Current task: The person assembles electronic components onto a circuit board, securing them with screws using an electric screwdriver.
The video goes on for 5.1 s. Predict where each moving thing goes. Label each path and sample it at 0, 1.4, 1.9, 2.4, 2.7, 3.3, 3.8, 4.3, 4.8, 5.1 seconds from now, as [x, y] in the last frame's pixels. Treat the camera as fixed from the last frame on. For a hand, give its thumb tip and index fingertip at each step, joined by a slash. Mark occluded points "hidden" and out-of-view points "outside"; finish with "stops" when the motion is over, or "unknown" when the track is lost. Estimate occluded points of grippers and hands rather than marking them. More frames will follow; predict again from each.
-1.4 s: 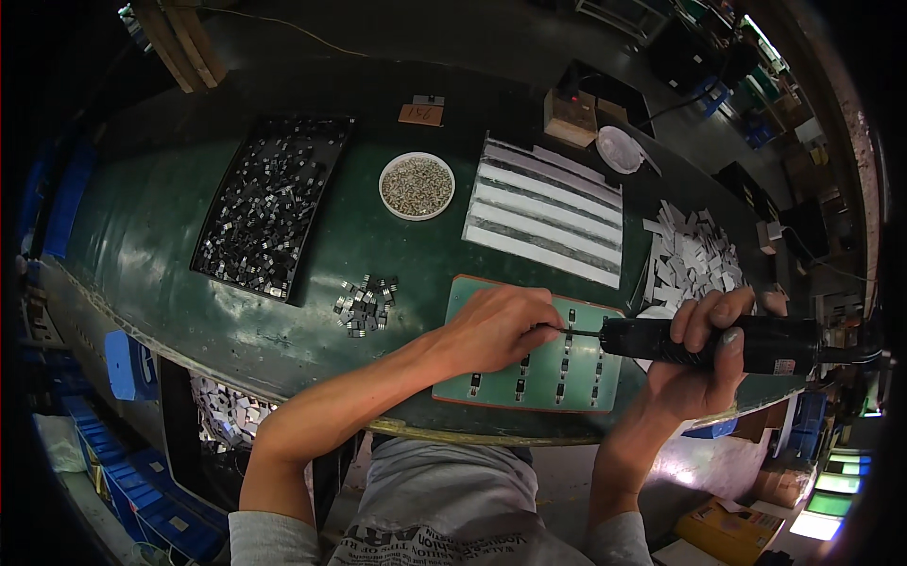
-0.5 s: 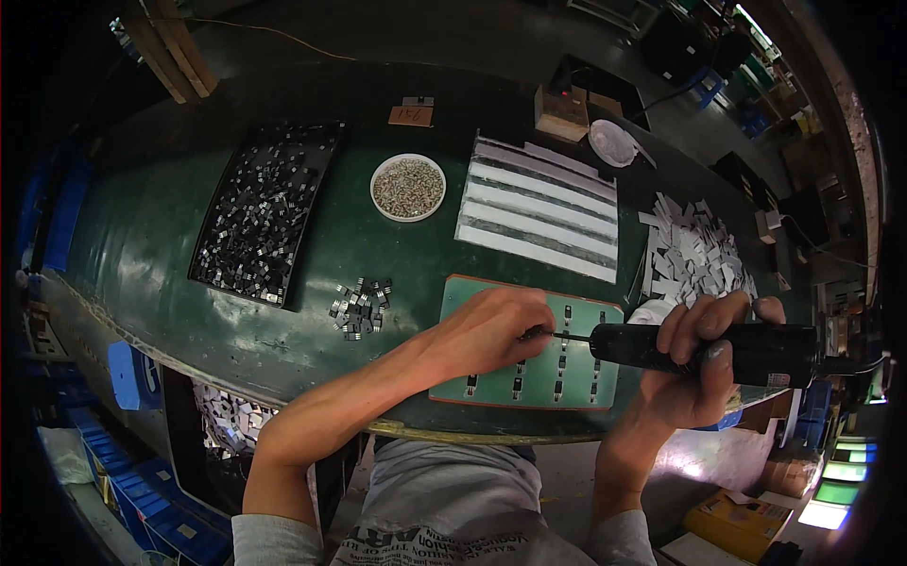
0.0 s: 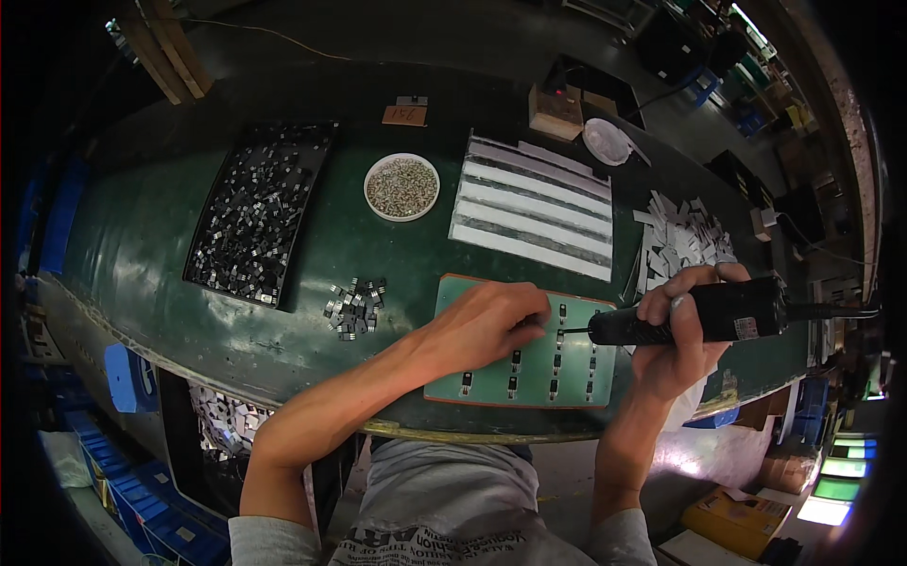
black electric screwdriver: [690, 316] [702, 359] [690, 353] [675, 361] [695, 386] [704, 388] [705, 384] [714, 375] [727, 360] [722, 364]
left hand: [534, 333]/[537, 317] [538, 352]/[556, 329] [539, 343]/[561, 320] [428, 210]/[433, 183] [428, 197]/[430, 183] [396, 179]/[398, 174] [395, 169]/[401, 163] [443, 196]/[444, 186] [553, 325]/[559, 311] [554, 330]/[559, 317]
right hand: [681, 300]/[726, 257] [723, 361]/[763, 304] [674, 343]/[727, 292] [623, 356]/[689, 318] [645, 383]/[723, 341] [645, 378]/[714, 345] [652, 373]/[718, 343] [679, 368]/[739, 340] [741, 364]/[783, 318] [731, 368]/[776, 321]

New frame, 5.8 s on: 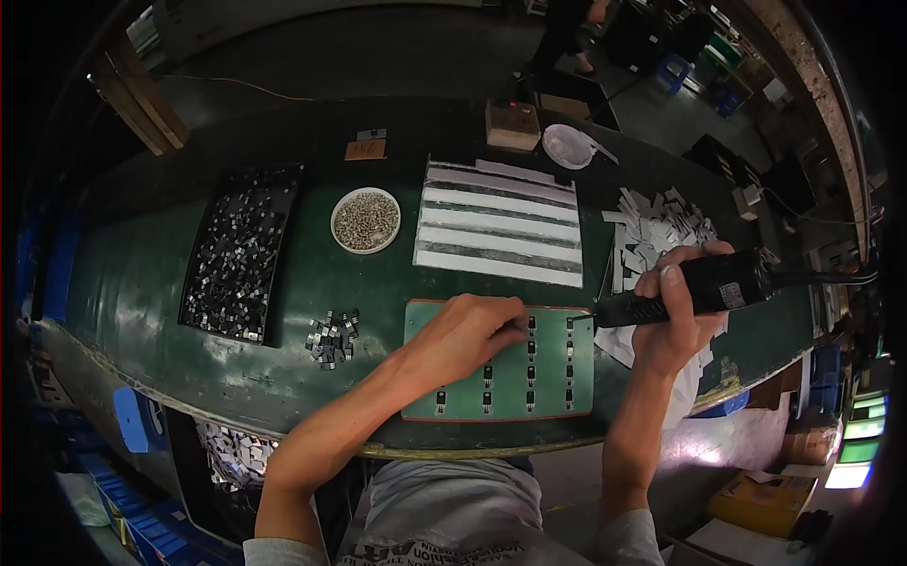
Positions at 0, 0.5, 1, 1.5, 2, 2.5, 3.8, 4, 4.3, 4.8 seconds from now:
black electric screwdriver: [686, 291] [671, 277] [697, 322] [680, 351] [661, 354] [661, 387] [674, 404] [671, 400] [676, 390] [686, 329]
left hand: [517, 336]/[520, 319] [520, 340]/[526, 328] [521, 344]/[537, 321] [523, 353]/[540, 325] [521, 346]/[535, 331] [518, 335]/[522, 324] [524, 377]/[524, 362] [525, 380]/[528, 366] [526, 383]/[536, 368] [527, 357]/[537, 339]
right hand: [667, 272]/[706, 236] [631, 258]/[671, 228] [706, 304]/[751, 251] [691, 352]/[741, 283] [634, 351]/[700, 285] [635, 389]/[704, 316] [689, 419]/[750, 349] [676, 413]/[740, 350] [674, 389]/[734, 327] [673, 310]/[718, 267]

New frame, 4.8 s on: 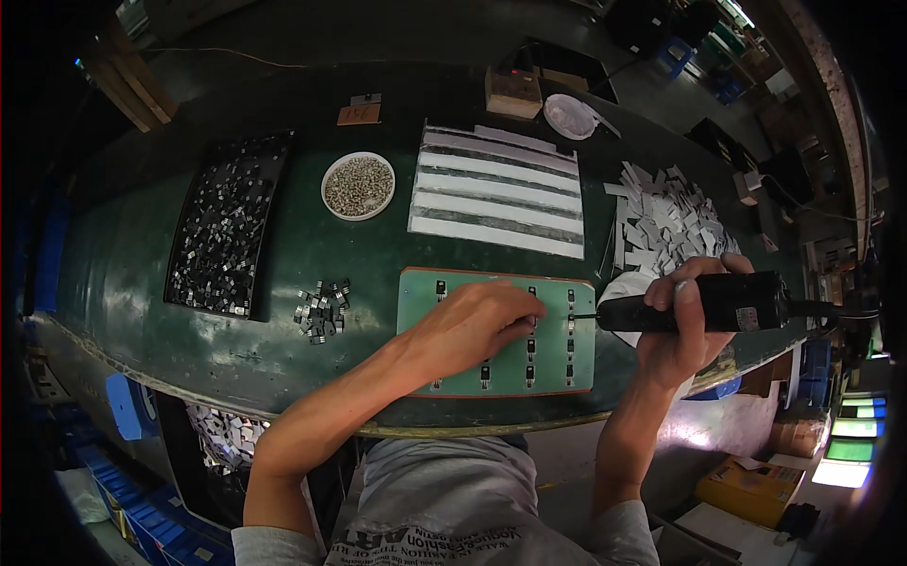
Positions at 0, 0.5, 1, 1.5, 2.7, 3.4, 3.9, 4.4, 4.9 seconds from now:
black electric screwdriver: [694, 307] [681, 294] [693, 357] [692, 357] [682, 342] [704, 373] stops
left hand: [527, 330]/[537, 311] [526, 329]/[546, 303] [534, 350]/[554, 313] [536, 361]/[562, 322] [350, 198]/[350, 169] [360, 167]/[363, 161] [362, 170]/[359, 162] [507, 302]/[510, 292] [530, 341]/[539, 329]
right hand: [683, 286]/[728, 246] [647, 279]/[689, 242] [713, 368]/[761, 300] [689, 353]/[742, 298] [663, 337]/[710, 296] [702, 372]/[754, 325] [702, 369]/[753, 324] [731, 372]/[770, 328] [737, 384]/[775, 332]

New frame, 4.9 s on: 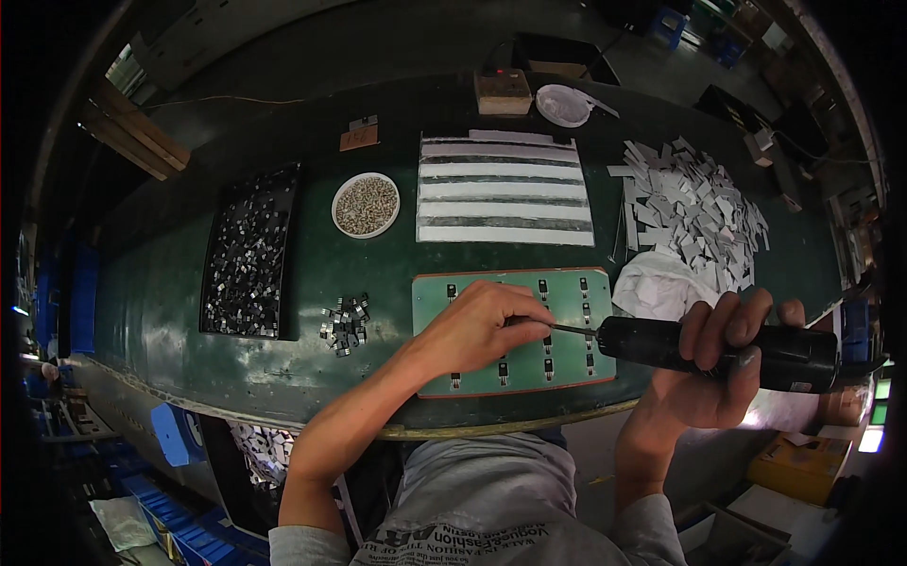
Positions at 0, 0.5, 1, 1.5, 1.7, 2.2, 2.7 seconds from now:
black electric screwdriver: [720, 351] [717, 351] [717, 341] [703, 346] [698, 348] [711, 265] [651, 170]
left hand: [544, 334]/[552, 321] [541, 335]/[553, 322] [515, 296]/[511, 286] [415, 210]/[414, 207] [364, 191]/[362, 186] [399, 208]/[383, 174] [513, 382]/[556, 279]
right hand: [752, 357]/[792, 295] [746, 359]/[788, 297] [701, 333]/[748, 275] [656, 342]/[718, 293] [649, 348]/[711, 299] [701, 260]/[735, 220] [597, 324]/[616, 326]

